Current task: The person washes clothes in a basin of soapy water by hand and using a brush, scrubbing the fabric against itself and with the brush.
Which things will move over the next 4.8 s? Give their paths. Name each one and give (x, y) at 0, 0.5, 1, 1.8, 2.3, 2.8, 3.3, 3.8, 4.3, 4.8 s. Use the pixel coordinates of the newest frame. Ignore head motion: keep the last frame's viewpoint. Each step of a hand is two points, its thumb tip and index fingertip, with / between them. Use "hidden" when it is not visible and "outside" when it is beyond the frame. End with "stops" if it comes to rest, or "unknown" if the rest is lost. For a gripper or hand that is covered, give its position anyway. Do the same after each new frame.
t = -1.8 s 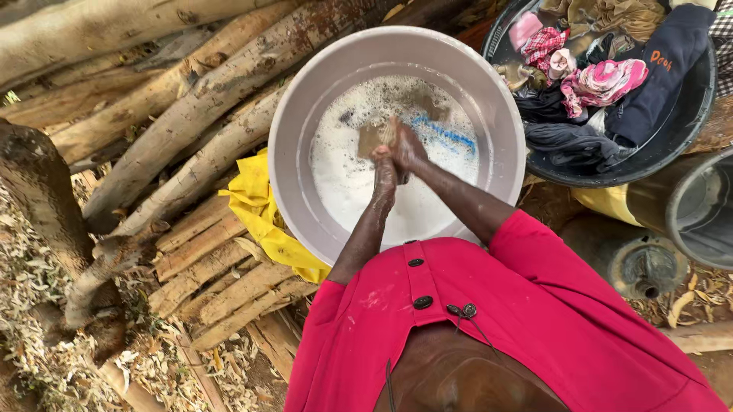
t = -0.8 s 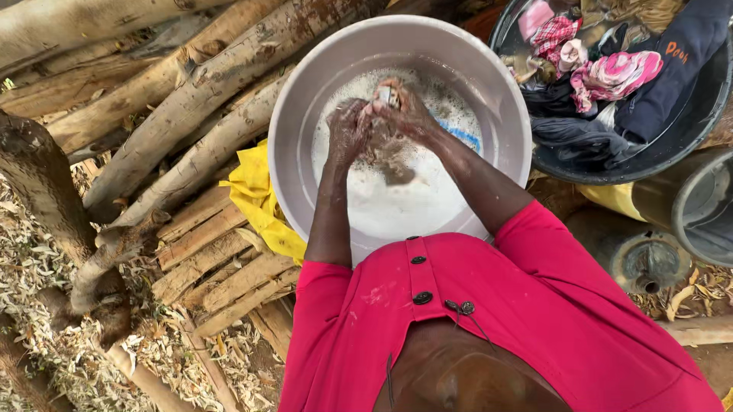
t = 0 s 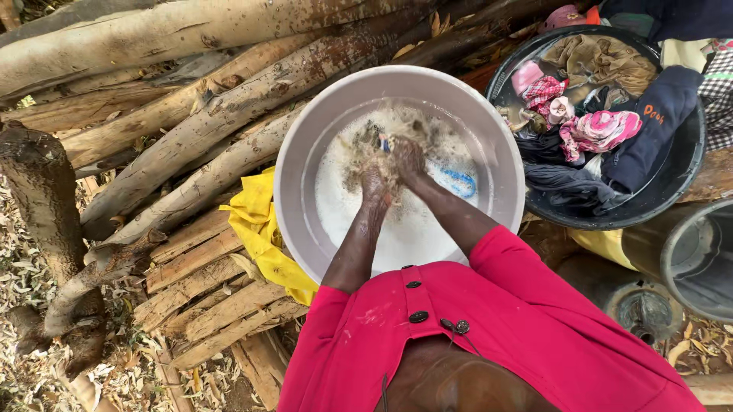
beige patterned cloth: (385, 160) (371, 168) (394, 139) (393, 158) (397, 159) (391, 170) (394, 174) (393, 164) (384, 161) (398, 152)
left hand: (374, 157)/(387, 157) (370, 146)/(374, 143) (382, 160)/(386, 153) (378, 158)/(384, 154) (395, 166)/(400, 166) (374, 156)/(384, 150) (372, 150)/(380, 154) (372, 162)/(381, 160) (361, 149)/(369, 145) (376, 167)/(390, 169)
right hand: (378, 155)/(389, 147) (367, 169)/(372, 156) (424, 123)/(430, 114) (388, 157)/(395, 149) (398, 170)/(402, 146) (381, 152)/(378, 155) (387, 138)/(393, 138) (393, 157)/(395, 151) (373, 175)/(370, 162) (415, 136)/(425, 123)

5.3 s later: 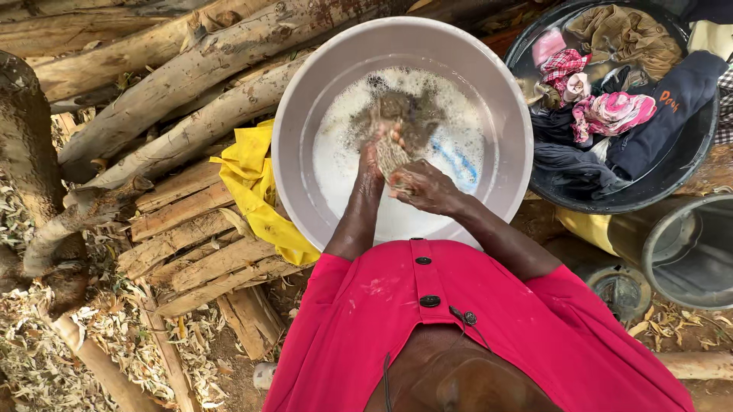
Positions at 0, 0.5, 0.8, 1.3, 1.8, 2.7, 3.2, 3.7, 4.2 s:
beige patterned cloth: (392, 158) (396, 150) (411, 164) (396, 159) (456, 147) (563, 128) stops
dark purple cloth: hidden hidden hidden hidden hidden hidden (394, 127) (411, 133) (390, 156)
left hand: (373, 122)/(396, 123) (406, 167)/(408, 155) (413, 179)/(423, 166) (420, 176)/(417, 174) (423, 174)/(414, 151) (370, 182)/(355, 173) (378, 160)/(360, 141) (376, 147)/(379, 140) (336, 148)/(338, 143)
right hand: (394, 193)/(395, 172) (394, 127)/(392, 117) (408, 152)/(387, 139) (385, 149)/(390, 127) (459, 120)/(466, 117) (379, 105)/(394, 78) (398, 123)/(396, 124) (437, 113)/(435, 116) (434, 137)/(443, 151)

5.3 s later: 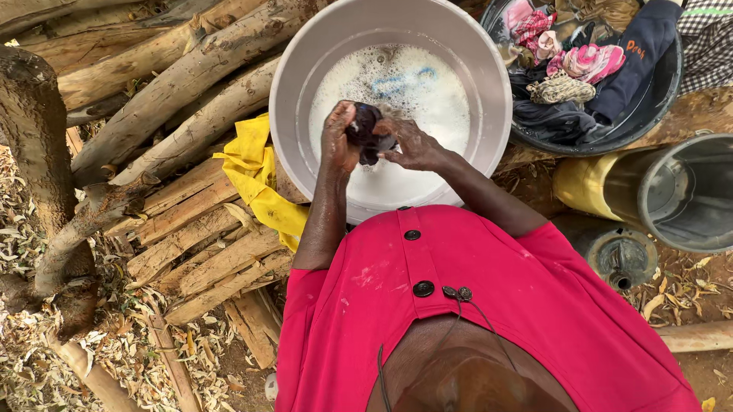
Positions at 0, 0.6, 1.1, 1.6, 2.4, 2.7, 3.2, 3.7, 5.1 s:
dark purple cloth: (368, 129) (399, 144) (409, 150) (407, 158) (420, 162) (408, 159) (403, 160) (404, 146) (397, 142)
left hand: (351, 109)/(353, 110) (395, 147)/(390, 131) (374, 168)/(369, 159) (351, 160)/(356, 159) (379, 130)/(377, 126) (396, 134)/(394, 128) (398, 132)/(395, 124) (393, 143)/(393, 132) (393, 128)/(386, 131)
right hand: (381, 157)/(380, 136) (389, 143)/(385, 134) (444, 128)/(448, 129) (465, 168)/(467, 163) (376, 139)/(375, 117) (385, 118)/(387, 104) (380, 122)/(386, 123) (407, 116)/(405, 109) (399, 134)/(401, 119)

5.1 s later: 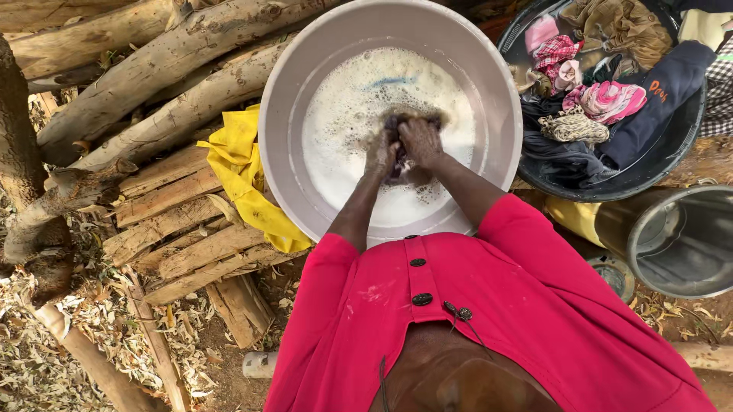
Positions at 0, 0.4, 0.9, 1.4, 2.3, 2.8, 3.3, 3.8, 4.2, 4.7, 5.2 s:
dark purple cloth: (396, 147) (400, 174) (394, 143) (380, 134) (390, 128) (400, 138) (401, 145) (401, 138) (399, 157) (400, 138) (398, 143)
left hand: (394, 132)/(386, 132) (386, 129)/(381, 129) (394, 127)/(396, 128) (386, 130)/(391, 129) (387, 135)/(396, 136) (388, 129)/(399, 125) (400, 145)/(400, 140) (383, 130)/(388, 132) (370, 126)/(373, 131) (365, 138)/(361, 136) (391, 149)/(396, 127)
right hand: (399, 139)/(403, 123) (390, 142)/(396, 134) (379, 165)/(381, 145) (383, 151)/(386, 149) (380, 166)/(379, 153) (403, 120)/(408, 121) (396, 127)/(396, 110) (384, 169)/(387, 154) (405, 149)/(405, 136) (439, 118)/(443, 105) (409, 125)/(400, 119)

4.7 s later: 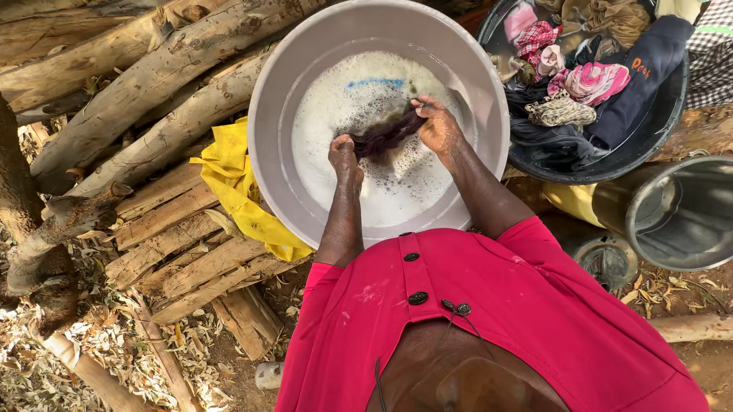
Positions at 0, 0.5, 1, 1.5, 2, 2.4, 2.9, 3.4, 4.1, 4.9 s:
dark purple cloth: (385, 134) (382, 138) (396, 130) (373, 150) (360, 135) (371, 133) (380, 147) (374, 126) (394, 148) (371, 141)
left hand: (350, 137)/(346, 135) (377, 145)/(379, 123) (383, 135)/(383, 128) (371, 131)/(380, 130) (365, 132)/(373, 130) (357, 130)/(365, 126) (370, 135)/(380, 131) (374, 137)/(372, 134) (391, 137)/(398, 142) (345, 121)/(355, 122)
right hand: (420, 110)/(423, 96) (391, 119)/(381, 114) (399, 104)/(401, 99) (361, 168)/(361, 156) (362, 146)/(364, 134) (350, 165)/(350, 150) (373, 127)/(379, 114) (377, 135)/(386, 124) (387, 127)/(392, 120) (386, 149)/(396, 130)

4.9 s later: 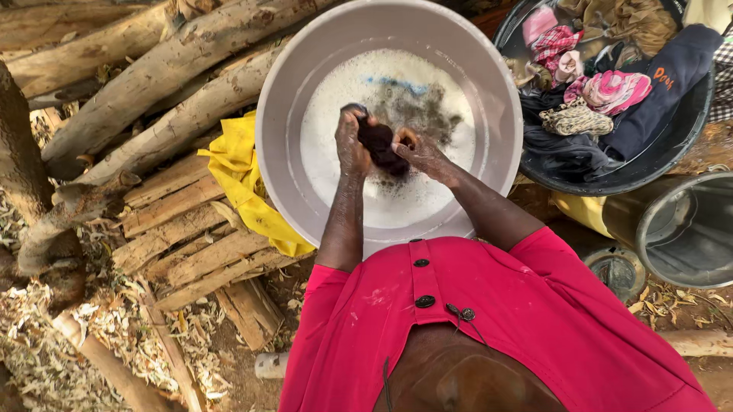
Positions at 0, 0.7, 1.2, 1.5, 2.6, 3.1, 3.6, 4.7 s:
dark purple cloth: (380, 143) (380, 140) (388, 124) (360, 146) (356, 159) (352, 161) (352, 150) (372, 156)
blue scrub brush: (396, 85) (396, 85) (396, 85) (387, 95) (363, 122) (345, 126) (357, 124) (394, 136)
left hand: (355, 122)/(365, 124) (332, 132)/(334, 106) (365, 155)/(354, 149) (361, 158)/(338, 156) (349, 149)/(343, 143) (342, 147)/(343, 146) (345, 150)/(345, 142) (349, 162)/(365, 159)
right hand: (395, 152)/(406, 133) (381, 134)/(374, 110) (421, 59)/(412, 56) (400, 104)/(397, 82) (370, 141)/(373, 116) (358, 149)/(354, 123) (371, 150)/(366, 121) (387, 140)/(380, 138)

